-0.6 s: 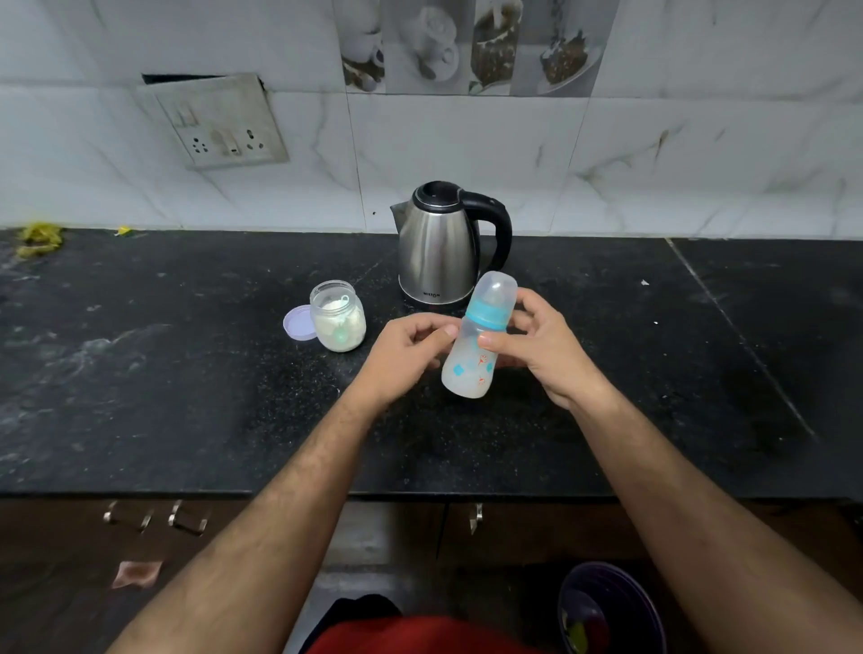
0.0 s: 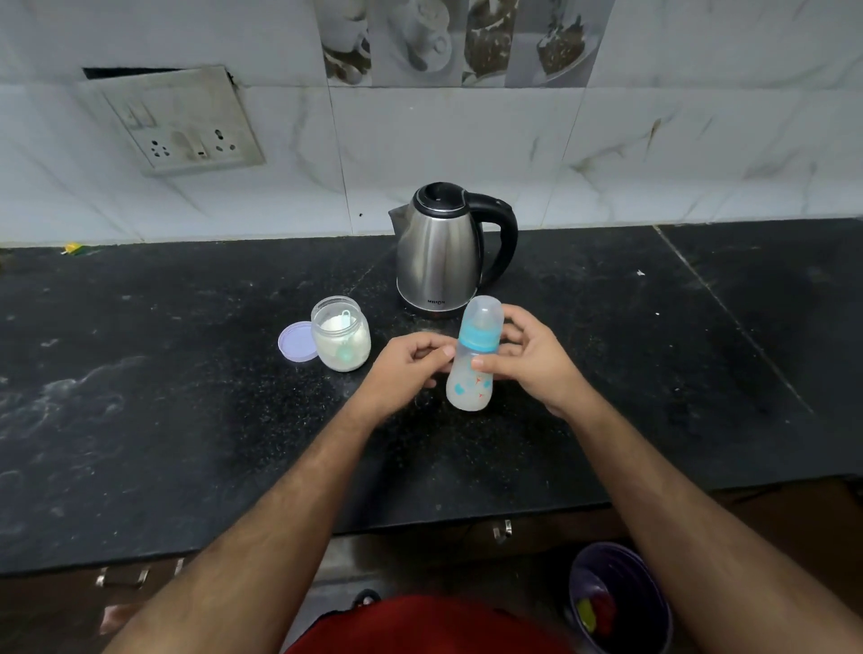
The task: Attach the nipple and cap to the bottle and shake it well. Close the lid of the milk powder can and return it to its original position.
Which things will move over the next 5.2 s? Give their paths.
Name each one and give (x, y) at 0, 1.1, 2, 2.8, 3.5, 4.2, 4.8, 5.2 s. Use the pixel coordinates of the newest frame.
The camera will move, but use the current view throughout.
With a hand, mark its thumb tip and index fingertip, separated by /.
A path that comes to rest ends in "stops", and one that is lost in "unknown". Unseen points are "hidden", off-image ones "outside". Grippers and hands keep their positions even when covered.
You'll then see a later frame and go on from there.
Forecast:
baby bottle with blue collar: (476, 355) (478, 305) stops
clear milk powder jar: (341, 336) (341, 336) (341, 336) (341, 334) (357, 309) (382, 304) (390, 309) (383, 333)
lavender jar lid: (298, 341) (298, 341) (298, 341) (298, 341) (298, 341) (308, 337) (323, 306) (346, 269)
left hand: (448, 349)/(462, 344) (464, 317)/(470, 299) (427, 368)/(433, 357) (335, 355)/(314, 316) (362, 311)/(345, 284) (320, 354)/(296, 308) (330, 289)/(320, 279) (338, 253)/(336, 265)
right hand: (474, 365)/(480, 317) (482, 318)/(478, 280) (469, 378)/(470, 368) (370, 357)/(372, 321) (345, 361)/(373, 293) (358, 342)/(390, 286) (366, 348)/(405, 290) (365, 371)/(392, 310)

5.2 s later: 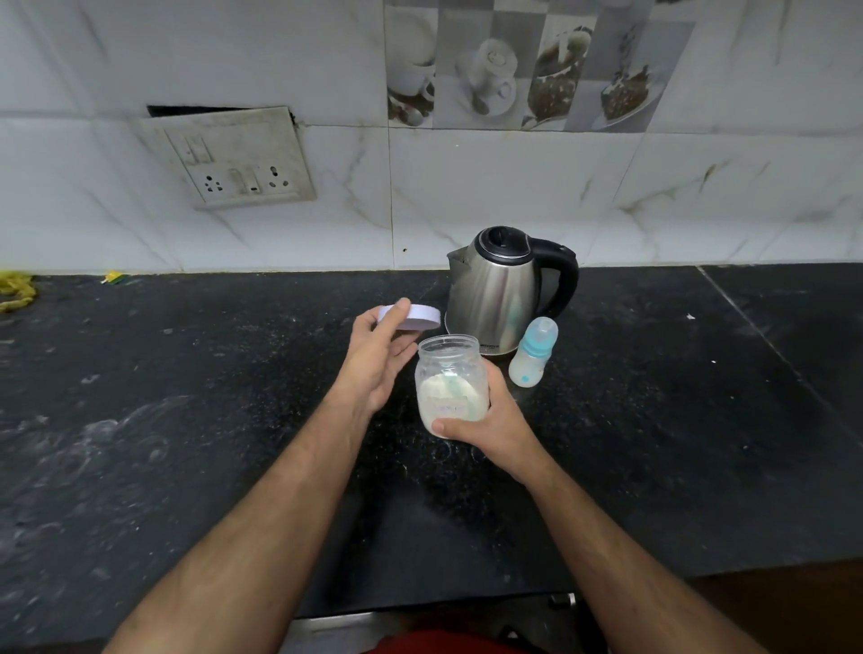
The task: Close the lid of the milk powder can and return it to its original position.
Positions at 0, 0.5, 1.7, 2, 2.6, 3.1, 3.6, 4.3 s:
clear milk powder jar: (450, 387) (445, 391) (452, 396) (464, 389) (478, 397) (479, 400) (477, 400) (474, 365)
lavender jar lid: (410, 317) (442, 338) (451, 338) (453, 340) (475, 337) (467, 355) (473, 376) (473, 345)
left hand: (411, 305)/(400, 313) (441, 334)/(459, 317) (435, 339)/(435, 317) (445, 335)/(444, 321) (503, 352)/(499, 316) (468, 368)/(458, 350) (486, 413)/(459, 373) (484, 381)/(460, 340)
right hand: (435, 430)/(460, 363) (427, 426)/(455, 359) (444, 417)/(451, 369) (444, 424)/(471, 350) (457, 431)/(480, 359) (454, 438)/(486, 363) (465, 430)/(485, 372) (463, 390)/(486, 342)

